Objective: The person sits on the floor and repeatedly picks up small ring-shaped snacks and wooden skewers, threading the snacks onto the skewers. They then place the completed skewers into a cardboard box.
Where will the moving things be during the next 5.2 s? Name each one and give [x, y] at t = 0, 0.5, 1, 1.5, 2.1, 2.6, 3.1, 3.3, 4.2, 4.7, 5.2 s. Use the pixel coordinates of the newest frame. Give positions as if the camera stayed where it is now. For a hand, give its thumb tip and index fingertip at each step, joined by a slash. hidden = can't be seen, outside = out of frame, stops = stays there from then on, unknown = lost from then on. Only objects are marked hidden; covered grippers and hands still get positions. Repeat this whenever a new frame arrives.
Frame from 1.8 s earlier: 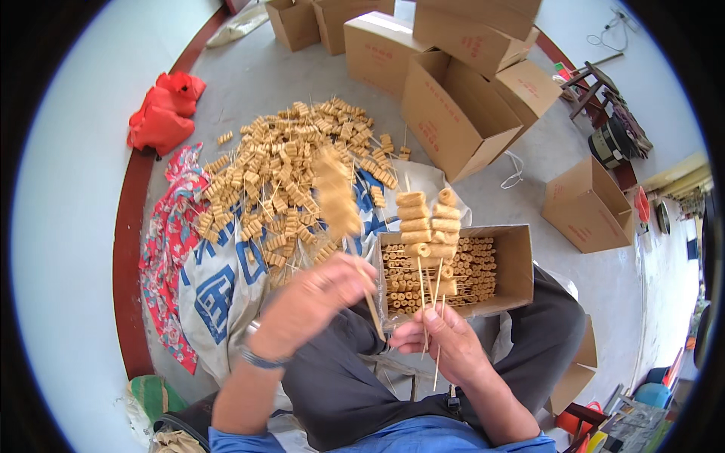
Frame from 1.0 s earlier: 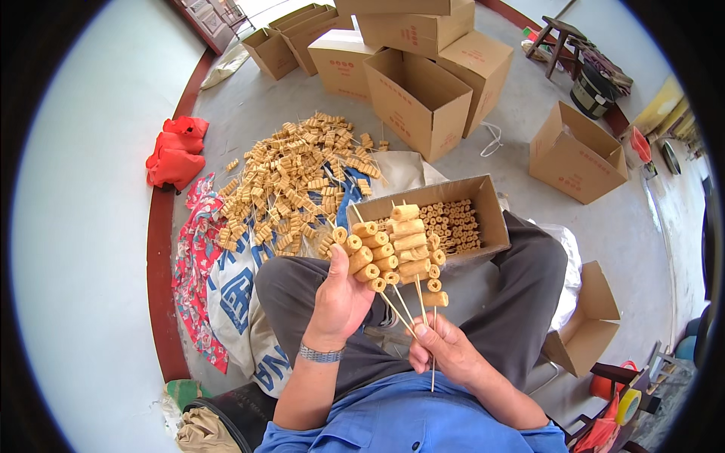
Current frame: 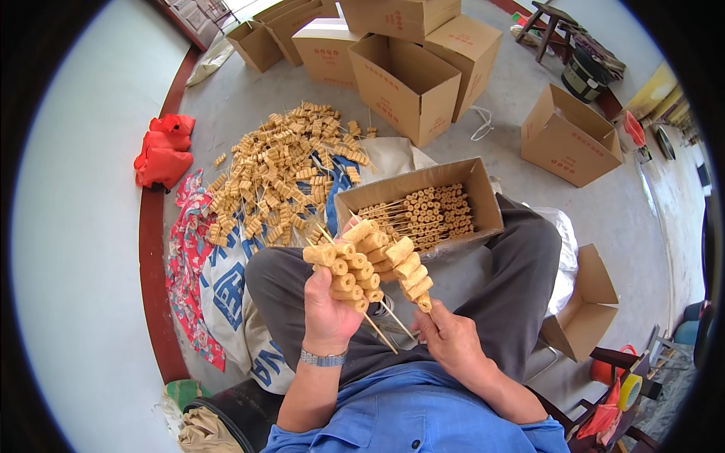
bunch of snack skewers: [365, 265] [363, 263] [347, 265] [367, 279] [346, 283] [336, 291] [348, 294] [352, 282] [354, 263] [357, 239] [385, 190]
left hand: [316, 261]/[352, 231] [326, 253]/[358, 226] [316, 272]/[353, 230] [330, 295]/[375, 252] [319, 304]/[356, 250] [331, 309]/[357, 268] [337, 299]/[370, 264] [330, 291]/[357, 255] [334, 273]/[357, 242] [328, 247]/[359, 221] [327, 179]/[324, 171]
right hand: [419, 320]/[419, 306] [417, 324]/[420, 317] [430, 300]/[425, 289] [409, 311]/[398, 329] [399, 301]/[410, 269] [333, 326]/[328, 273] [341, 323]/[350, 261] [365, 301]/[392, 232] [351, 304]/[381, 238] [355, 276]/[377, 231] [388, 219]/[396, 169]

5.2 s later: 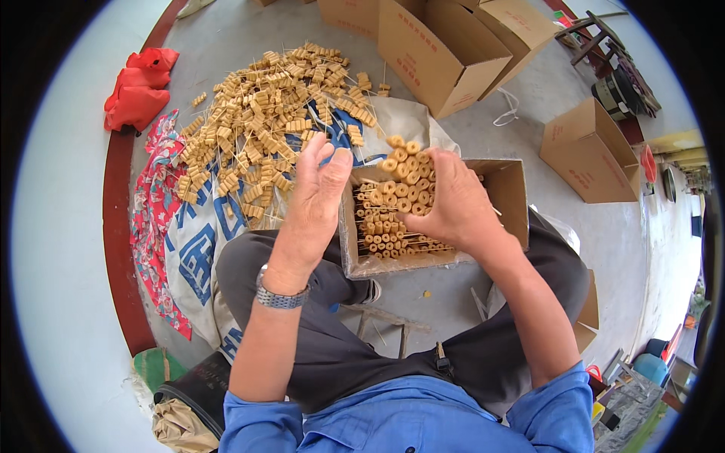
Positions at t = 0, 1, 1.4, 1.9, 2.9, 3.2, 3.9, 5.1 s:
bunch of snack skewers: [410, 179] [431, 194] [405, 202] [411, 200] [380, 205] stops
left hand: [345, 161]/[334, 140] [377, 228]/[381, 210] [375, 245]/[373, 235] [379, 252]/[378, 232] [382, 248]/[382, 229] [382, 247]/[382, 227] [304, 298]/[301, 266] [266, 284]/[276, 271]
right hand: [407, 217]/[429, 155] [437, 221]/[444, 174] [417, 220]/[415, 180] [424, 215]/[422, 179] [392, 205]/[383, 183] [393, 204]/[384, 183] [396, 206]/[396, 189] [401, 212]/[411, 218]

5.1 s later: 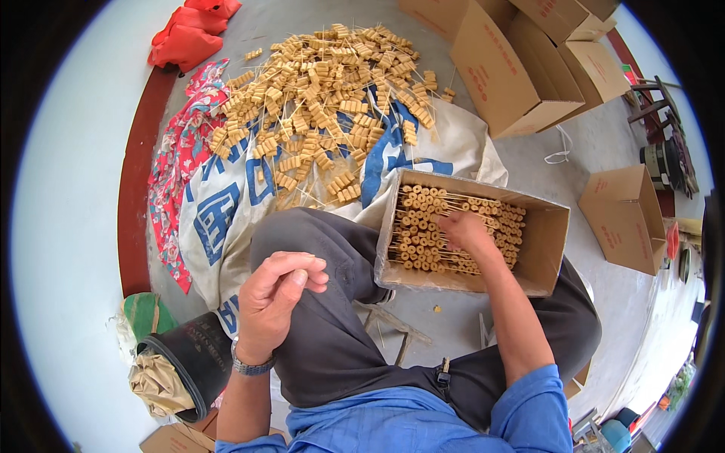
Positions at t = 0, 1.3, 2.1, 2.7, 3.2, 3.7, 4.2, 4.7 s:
bunch of snack skewers: hidden hidden [285, 184] [297, 226] [255, 250] [344, 184] [309, 195] [308, 207]
left hand: [301, 275]/[314, 263] [296, 213]/[299, 216] [309, 197]/[313, 204] [319, 239]/[321, 255] [290, 252]/[289, 252] [325, 215]/[327, 210] [315, 229]/[314, 235] [328, 227]/[336, 241]
right hand: [440, 224]/[448, 233] [476, 283]/[474, 285] [462, 279]/[465, 278] stops

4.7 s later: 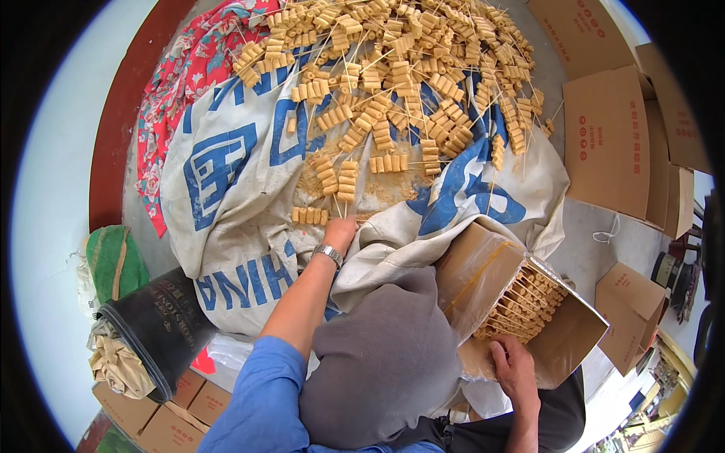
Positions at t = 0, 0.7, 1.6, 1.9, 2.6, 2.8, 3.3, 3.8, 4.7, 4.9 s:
bunch of snack skewers: [336, 179] [319, 188] [317, 169] [311, 93] [678, 153] [695, 212] [685, 284] [575, 416] outside outside
left hand: [354, 211]/[357, 229] [351, 204]/[367, 213] [351, 198]/[365, 203] [377, 174]/[400, 184] [457, 150]/[448, 135] [394, 173]/[396, 151] [332, 122]/[349, 109] [524, 445]/[554, 440] outside/[527, 420] outside/[508, 427]
right hand: [497, 346]/[496, 343] [496, 346]/[496, 343] [510, 345]/[510, 339] [554, 316]/[559, 288] [642, 177]/[603, 159] [660, 235]/[629, 211] [645, 310]/[610, 288] [534, 443]/[507, 412] outside outside

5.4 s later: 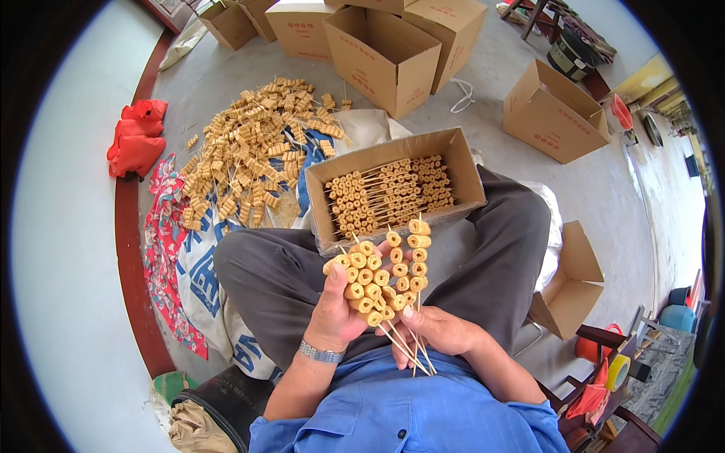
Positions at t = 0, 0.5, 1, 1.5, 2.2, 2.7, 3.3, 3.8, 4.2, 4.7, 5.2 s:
bunch of snack skewers: [379, 275] [374, 271] [359, 263] [351, 262] [361, 257] [368, 249] [415, 182] [438, 203] stops
left hand: [330, 264]/[385, 240] [331, 258]/[378, 236] [323, 249]/[371, 222] [315, 251]/[359, 216] [325, 261]/[372, 226] [361, 270]/[379, 236] [417, 205]/[418, 162] [445, 220]/[441, 187] [447, 205]/[439, 187] [428, 208]/[435, 189] [421, 204]/[434, 189]
right hand: [406, 305]/[381, 337] [408, 297]/[390, 320] [427, 274]/[410, 289] [416, 288]/[425, 281] [420, 283]/[420, 260] [371, 293]/[384, 240] [398, 274]/[410, 234] [396, 288]/[400, 257] [397, 295]/[398, 271] [393, 305]/[395, 286] [393, 307]/[395, 290]

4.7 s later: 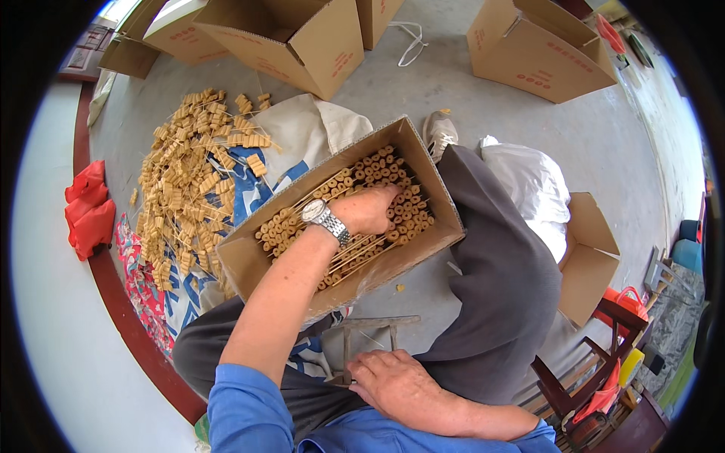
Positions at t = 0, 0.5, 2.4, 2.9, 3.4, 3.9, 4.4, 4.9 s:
left hand: [389, 222]/[395, 188] [378, 220]/[393, 190] [393, 224]/[393, 193] [394, 218]/[387, 191] [178, 252]/[182, 249] [197, 243]/[196, 243] [200, 230]/[199, 233] [216, 244]/[221, 248]
right hand: [356, 390]/[355, 366] [358, 391]/[356, 371] [364, 391]/[362, 371] [375, 378]/[376, 357] [360, 388]/[353, 370] [331, 340]/[332, 317] [338, 341]/[341, 321] [328, 345]/[329, 320]

